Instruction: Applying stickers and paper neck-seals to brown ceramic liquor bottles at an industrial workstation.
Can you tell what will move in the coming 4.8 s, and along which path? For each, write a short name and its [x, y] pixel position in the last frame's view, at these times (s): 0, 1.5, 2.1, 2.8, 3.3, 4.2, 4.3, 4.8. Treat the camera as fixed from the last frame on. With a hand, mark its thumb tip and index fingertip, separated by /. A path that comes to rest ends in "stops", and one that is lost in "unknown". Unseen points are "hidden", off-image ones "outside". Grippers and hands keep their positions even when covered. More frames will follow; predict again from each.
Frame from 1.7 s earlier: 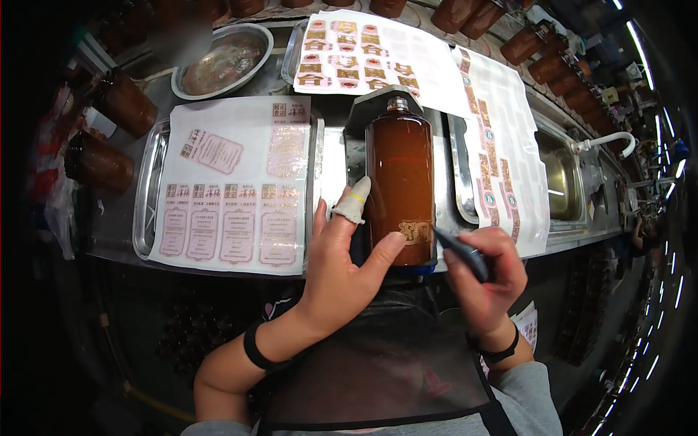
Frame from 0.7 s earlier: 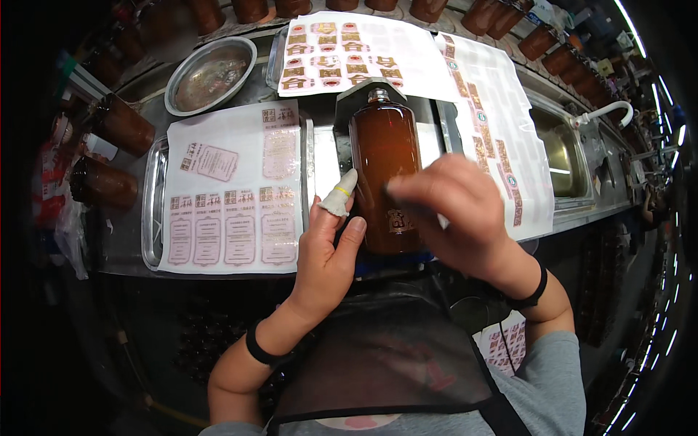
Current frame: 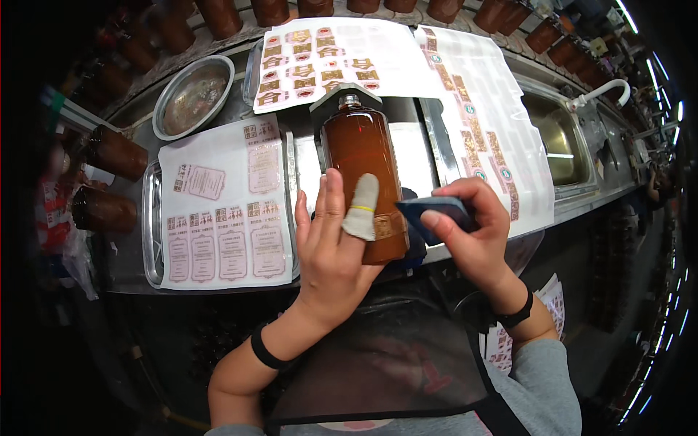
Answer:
blue scraper: [436, 214] [431, 237] [434, 225] [416, 257] [422, 260] [413, 242] [412, 239] [406, 226]
left hand: [387, 246]/[366, 181] [367, 274]/[377, 235] [394, 250]/[361, 169] [359, 226]/[315, 175] [370, 234]/[316, 178] [377, 273]/[373, 215] [385, 269]/[389, 220] [358, 256]/[346, 189]
right hand: [431, 210]/[441, 192] [424, 234]/[437, 217] [429, 213]/[436, 206] [388, 223]/[404, 218] [386, 233]/[403, 217] [393, 226]/[405, 215] [401, 220]/[403, 215] [406, 224]/[416, 201]

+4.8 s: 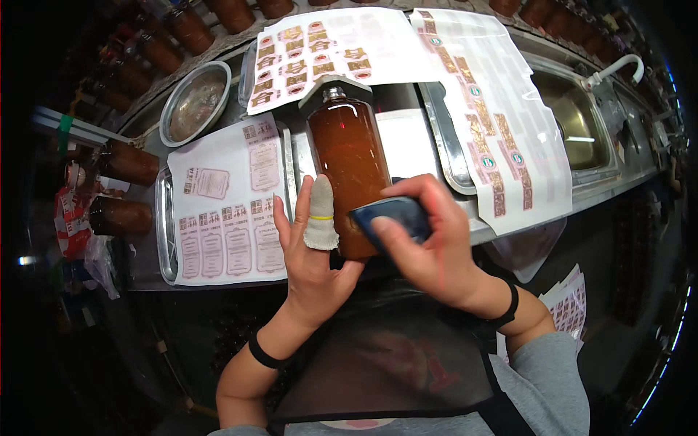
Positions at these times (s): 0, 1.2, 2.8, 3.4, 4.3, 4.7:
blue scraper: [390, 220] [426, 232] [405, 272] [391, 240] [424, 250] [430, 247]
left hand: [351, 251]/[326, 186] [371, 263]/[385, 238] [354, 251]/[335, 188] [350, 248]/[341, 185] [372, 275]/[365, 238] [355, 280]/[337, 244]
right hand: [390, 218]/[400, 193] [414, 233]/[422, 222] [399, 265]/[394, 248] [388, 247]/[380, 232] [414, 251]/[425, 236] [417, 251]/[428, 236]

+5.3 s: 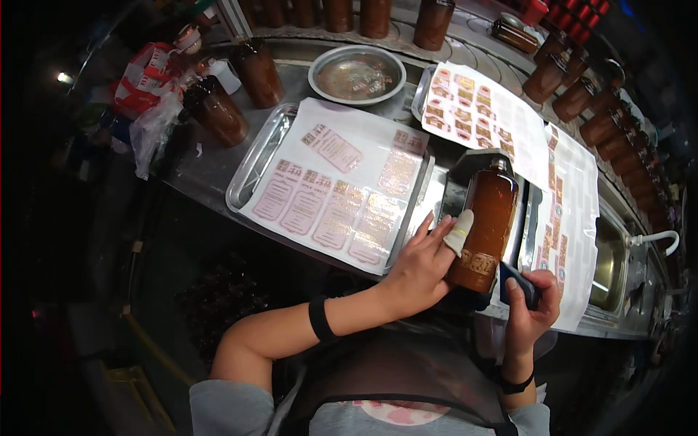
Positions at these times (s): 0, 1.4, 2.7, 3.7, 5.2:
pink and gold text label decal: [333, 147] [305, 140] [491, 224] [485, 218] [485, 218]
left hand: [447, 279]/[459, 229] [293, 120]/[281, 106] [510, 194]/[509, 181] [467, 258]/[486, 196] [468, 246]/[484, 189]
right hand: [511, 282]/[525, 280] [524, 273]/[532, 266] [494, 281]/[518, 241] [481, 259]/[500, 206] [494, 248]/[504, 201]

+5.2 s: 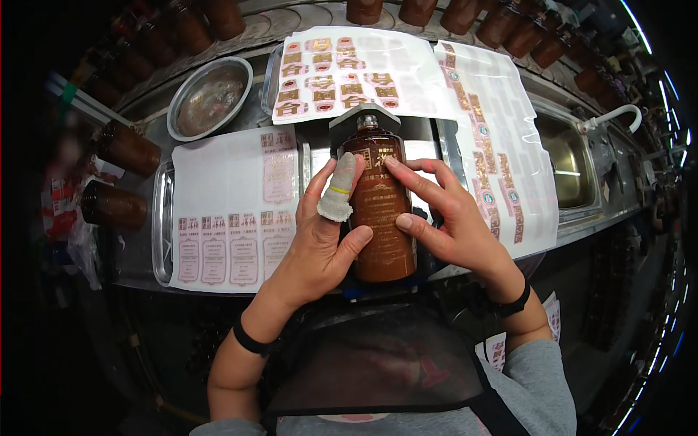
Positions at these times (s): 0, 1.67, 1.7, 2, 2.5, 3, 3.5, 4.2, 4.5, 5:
blue scraper: hidden hidden hidden [467, 179] [408, 149] [374, 124] [360, 184] [406, 133] [422, 182] [408, 136]
left hand: [370, 233]/[358, 166] [369, 231]/[351, 165] [369, 231]/[350, 164] [379, 257]/[328, 171] [390, 273]/[328, 184] [342, 272]/[304, 190] [339, 276]/[302, 203] [380, 286]/[344, 203] [378, 281]/[349, 202] [382, 283]/[348, 197]
right hand: [401, 223]/[393, 165] [401, 224]/[393, 162] [402, 223]/[394, 162] [471, 154]/[458, 147] [397, 151]/[397, 130] [366, 135]/[358, 118] [377, 197]/[374, 190] [391, 146]/[398, 131] [414, 189]/[419, 175] [397, 143]/[413, 133]

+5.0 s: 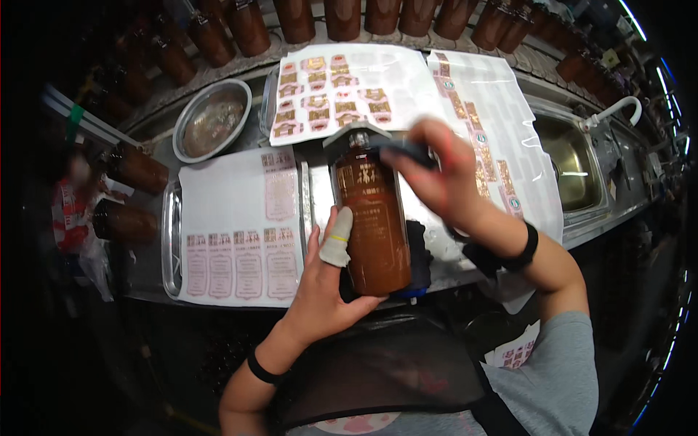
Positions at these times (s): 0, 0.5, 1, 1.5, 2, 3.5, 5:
brown liquor bottle with gold decals: [371, 216] [381, 223] [371, 204] [373, 218] [378, 220] outside [379, 432]
blue scraper: [401, 150] [392, 165] [383, 199] [373, 235] [427, 171] hidden hidden
left hand: [382, 297]/[346, 213] [365, 240]/[339, 183] [324, 264]/[322, 218] [350, 274]/[339, 223] [332, 191]/[329, 170] outside outside
right hand: [392, 158]/[407, 147] [384, 172]/[390, 157] [357, 258]/[354, 240] [395, 253]/[380, 234] [412, 174]/[427, 168] [340, 327]/[298, 330] [378, 219]/[370, 204]

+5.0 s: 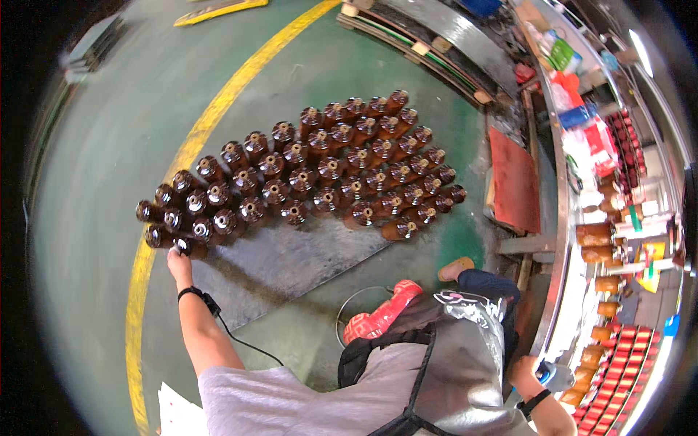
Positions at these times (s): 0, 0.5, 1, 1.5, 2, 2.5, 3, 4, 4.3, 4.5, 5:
plain brown liquor bottle: [598, 254] [598, 254] [598, 254] [605, 258] [567, 382] [551, 384] stops
gold character decal with red emblem: [569, 385] [569, 385] [569, 385] [569, 385] [569, 385] [569, 385] [569, 385] [559, 393] [552, 393] [548, 395] [557, 395]
left hand: [180, 252]/[178, 246] [441, 185]/[443, 167] [597, 267]/[602, 248] [609, 264]/[619, 241] [582, 376]/[570, 374] [561, 390]/[552, 373] [564, 334]/[563, 329] [564, 333]/[568, 327] [566, 336]/[570, 330] [562, 340]/[566, 333] [560, 338]/[562, 331]
right hand: [513, 373]/[517, 368] [535, 355]/[535, 347] [535, 412]/[538, 408] [527, 412]/[528, 409] [545, 396]/[568, 396] [525, 397]/[547, 398] [525, 413]/[538, 406] [541, 407]/[542, 401] [536, 404]/[533, 411] [536, 404]/[529, 409] [545, 407]/[542, 409]

